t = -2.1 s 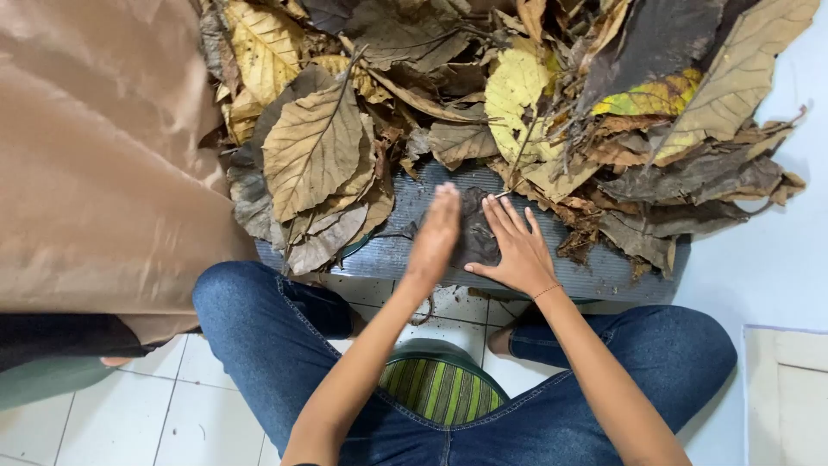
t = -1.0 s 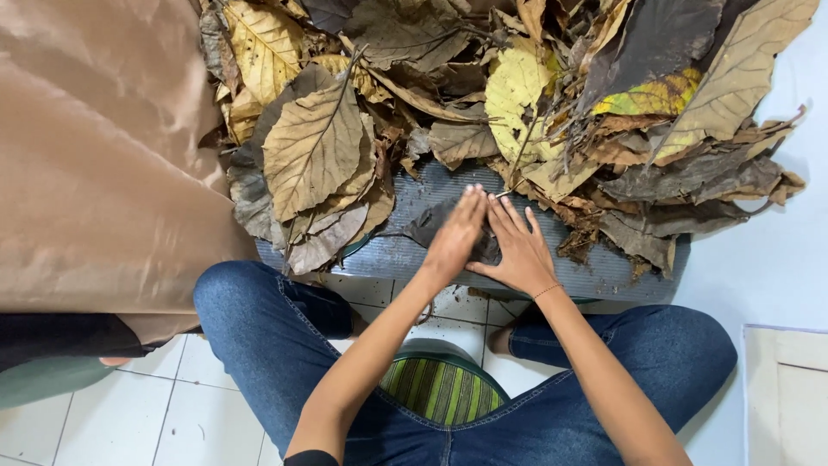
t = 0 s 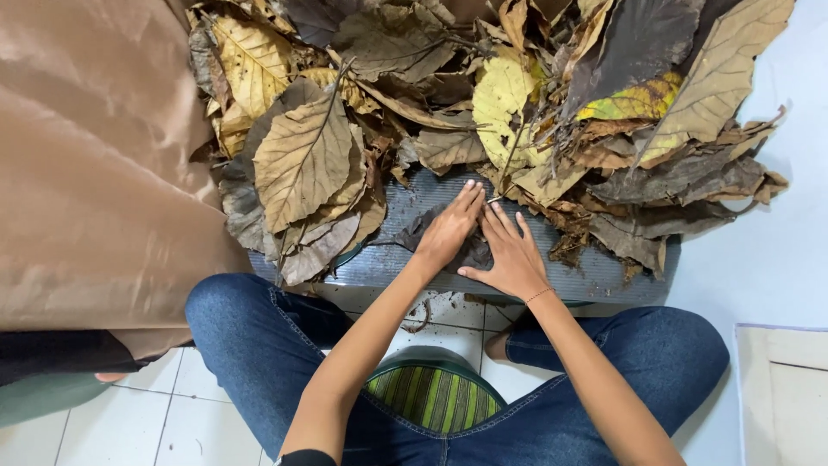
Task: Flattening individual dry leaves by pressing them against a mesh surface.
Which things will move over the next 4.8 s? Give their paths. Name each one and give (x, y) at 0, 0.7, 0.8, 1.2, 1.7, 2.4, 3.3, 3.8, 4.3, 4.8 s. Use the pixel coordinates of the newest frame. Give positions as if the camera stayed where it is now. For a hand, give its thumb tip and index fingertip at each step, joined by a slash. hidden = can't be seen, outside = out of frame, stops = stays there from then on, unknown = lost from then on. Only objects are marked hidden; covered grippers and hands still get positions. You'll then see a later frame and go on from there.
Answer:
left hand: (469, 219)/(483, 194) (442, 217)/(454, 191) (418, 217)/(429, 187) (473, 236)/(481, 203) (431, 235)/(433, 195) (456, 244)/(464, 202) (430, 256)/(430, 208) (459, 278)/(465, 215) (468, 228)/(478, 190) (453, 217)/(448, 179)

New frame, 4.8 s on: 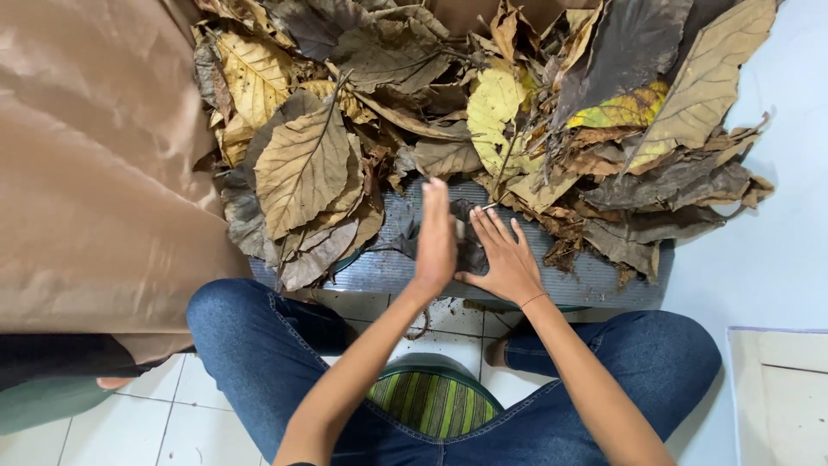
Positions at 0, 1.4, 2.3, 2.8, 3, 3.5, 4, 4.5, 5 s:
small crumpled gray cloth: (458, 230) hidden hidden (402, 208) (389, 207) stops
left hand: (449, 222)/(443, 185) (470, 273)/(483, 228) (422, 204)/(412, 169) (405, 234)/(408, 204) (400, 251)/(393, 234) (402, 254)/(394, 240) (397, 257)/(400, 246) (397, 252)/(398, 246) (400, 245)/(400, 242)
right hand: (452, 277)/(469, 214) (460, 275)/(470, 216) (454, 276)/(470, 214) (460, 278)/(468, 220) (464, 269)/(469, 223) (474, 253)/(478, 227) (493, 249)/(494, 223) (493, 245)/(491, 234) (497, 238)/(495, 234)

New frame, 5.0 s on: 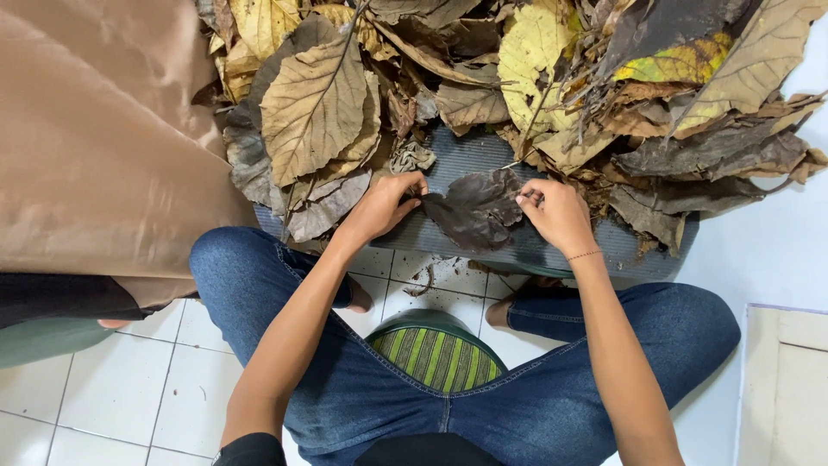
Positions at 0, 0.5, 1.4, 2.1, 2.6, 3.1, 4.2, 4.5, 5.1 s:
small crumpled gray cloth: (411, 158) (411, 158) (411, 158) (411, 158) (411, 158) (416, 155) (465, 196) (470, 201) (460, 210)
left hand: (421, 199)/(422, 197) (429, 201)/(426, 199) (417, 192)/(422, 197) (423, 211)/(426, 203) (419, 187)/(419, 175) (405, 169)/(409, 154) (459, 206)/(457, 195) (439, 213)/(444, 172) (446, 202)/(445, 160)
right hand: (524, 198)/(520, 194) (536, 195)/(533, 195) (533, 194)/(521, 190) (506, 213)/(506, 203) (493, 220)/(494, 209) (491, 220)/(493, 210) (484, 213)/(470, 184) (476, 216)/(473, 190) (469, 219)/(464, 213)

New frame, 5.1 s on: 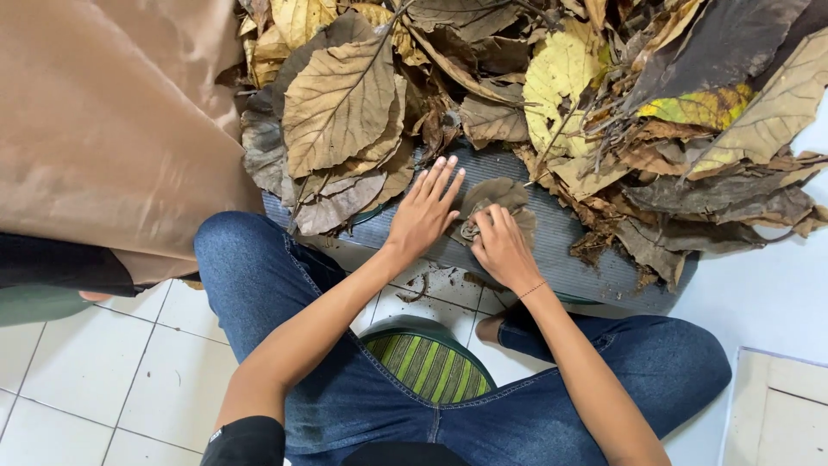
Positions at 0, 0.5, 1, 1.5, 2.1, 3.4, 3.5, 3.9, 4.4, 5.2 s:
small crumpled gray cloth: (475, 223) (485, 216) (492, 216) (500, 213) (475, 226) (505, 196) (477, 210) (511, 196) (509, 200) (482, 205)
left hand: (458, 213)/(463, 171) (457, 218)/(469, 182) (458, 219)/(471, 186) (458, 219)/(472, 186) (460, 221)/(474, 188) (462, 224)/(472, 185) (460, 223)/(470, 186) (461, 224)/(471, 184) (461, 224)/(472, 185) (458, 221)/(464, 180)
right hand: (478, 232)/(474, 226) (479, 229)/(481, 224) (484, 220)/(488, 218) (501, 218)/(503, 211) (471, 233)/(476, 227) (504, 200)/(510, 197) (473, 210)/(477, 203) (509, 199)/(515, 194) (506, 200)/(510, 196) (478, 212)/(481, 208)

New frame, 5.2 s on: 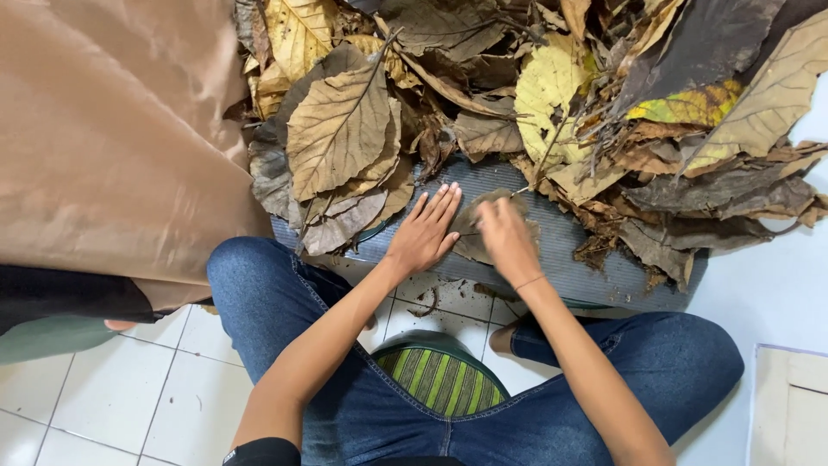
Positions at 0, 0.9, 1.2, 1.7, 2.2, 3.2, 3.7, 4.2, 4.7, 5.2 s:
small crumpled gray cloth: (480, 216) (475, 219) (478, 220) (484, 223) (483, 229) (532, 219) (511, 217) (485, 221) (475, 217) (462, 216)
right hand: (477, 223)/(481, 219) (473, 225)/(473, 223) (476, 223)/(476, 219) (483, 227)/(485, 223) (482, 229)/(481, 226) (536, 220)/(541, 220) (513, 224)/(514, 218) (486, 226)/(485, 223) (476, 222)/(475, 219) (477, 230)/(463, 219)

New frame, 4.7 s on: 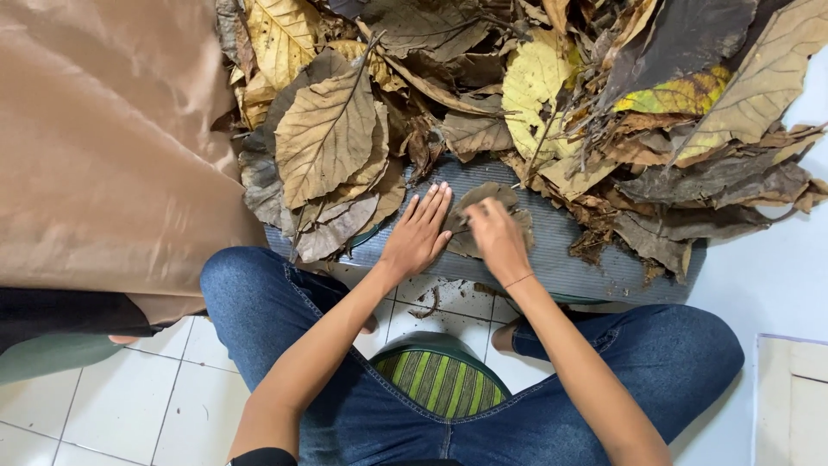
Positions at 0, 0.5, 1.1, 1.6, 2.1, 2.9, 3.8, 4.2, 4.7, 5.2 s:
small crumpled gray cloth: (467, 216) (453, 216) (488, 206) (494, 225) (486, 220) (486, 223) (516, 214) (499, 222) (478, 232) (457, 242)
right hand: (468, 221)/(467, 218) (469, 230)/(455, 220) (491, 213)/(483, 207) (492, 233)/(489, 223) (485, 230)/(490, 224) (484, 229)/(490, 223) (517, 220)/(524, 217) (479, 226)/(487, 228) (477, 229)/(486, 229) (456, 245)/(463, 243)

